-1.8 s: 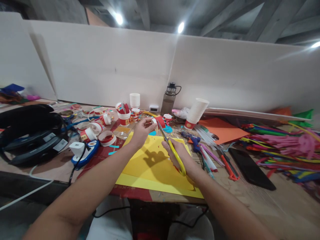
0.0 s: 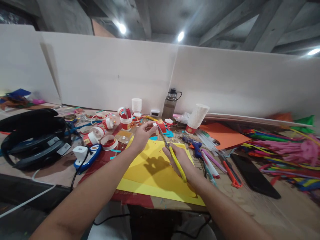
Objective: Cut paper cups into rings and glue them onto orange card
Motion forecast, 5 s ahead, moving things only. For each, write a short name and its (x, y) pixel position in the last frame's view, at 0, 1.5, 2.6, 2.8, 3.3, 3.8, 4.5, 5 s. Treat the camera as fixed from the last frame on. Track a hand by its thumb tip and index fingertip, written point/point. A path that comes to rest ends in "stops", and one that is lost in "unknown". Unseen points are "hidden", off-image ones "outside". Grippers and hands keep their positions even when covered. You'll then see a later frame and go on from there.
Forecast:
yellow-handled scissors: (170, 148) (171, 147) (171, 147) (171, 147) (172, 146) (171, 148) (171, 149) (177, 144)
red and white paper cup bottom: (158, 126) (158, 127) (159, 126) (159, 126) (160, 128) (158, 131) (156, 129) (151, 134)
left hand: (157, 126)/(157, 123) (160, 129)/(157, 124) (159, 129)/(157, 123) (159, 129)/(157, 123) (159, 132)/(158, 126) (159, 135)/(156, 129) (157, 134)/(155, 125) (150, 131)/(150, 128)
right hand: (163, 149)/(167, 155) (164, 148)/(166, 154) (164, 148)/(167, 153) (165, 147)/(167, 154) (165, 147)/(167, 153) (165, 148)/(168, 154) (164, 149)/(169, 156) (169, 144)/(171, 148)

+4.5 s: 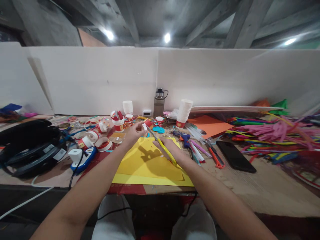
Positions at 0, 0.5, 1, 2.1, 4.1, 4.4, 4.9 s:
yellow-handled scissors: (159, 141) (165, 137) (167, 135) hidden (165, 135) (162, 137) (162, 137)
red and white paper cup bottom: (146, 126) (141, 131) (139, 134) (139, 136) (147, 126) (149, 129) (149, 129)
left hand: (147, 130)/(145, 123) (140, 129)/(141, 126) (141, 132)/(140, 128) (144, 130)/(141, 130) (146, 131)/(147, 120) (149, 134)/(148, 122) (149, 133)/(150, 123)
right hand: (153, 143)/(158, 148) (158, 138)/(161, 141) (166, 135)/(164, 130) unknown

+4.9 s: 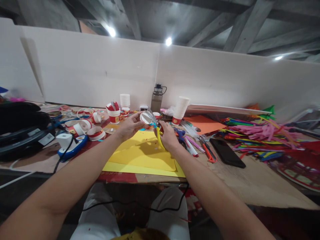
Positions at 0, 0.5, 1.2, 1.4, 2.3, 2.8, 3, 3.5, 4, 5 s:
left hand: (145, 122)/(147, 113) (143, 119)/(147, 114) (142, 119)/(147, 115) (141, 117)/(147, 115) (139, 114)/(146, 115) (137, 112)/(144, 113) (139, 115)/(144, 114) (139, 115)/(145, 116) (138, 112)/(144, 113) (136, 110)/(144, 115)

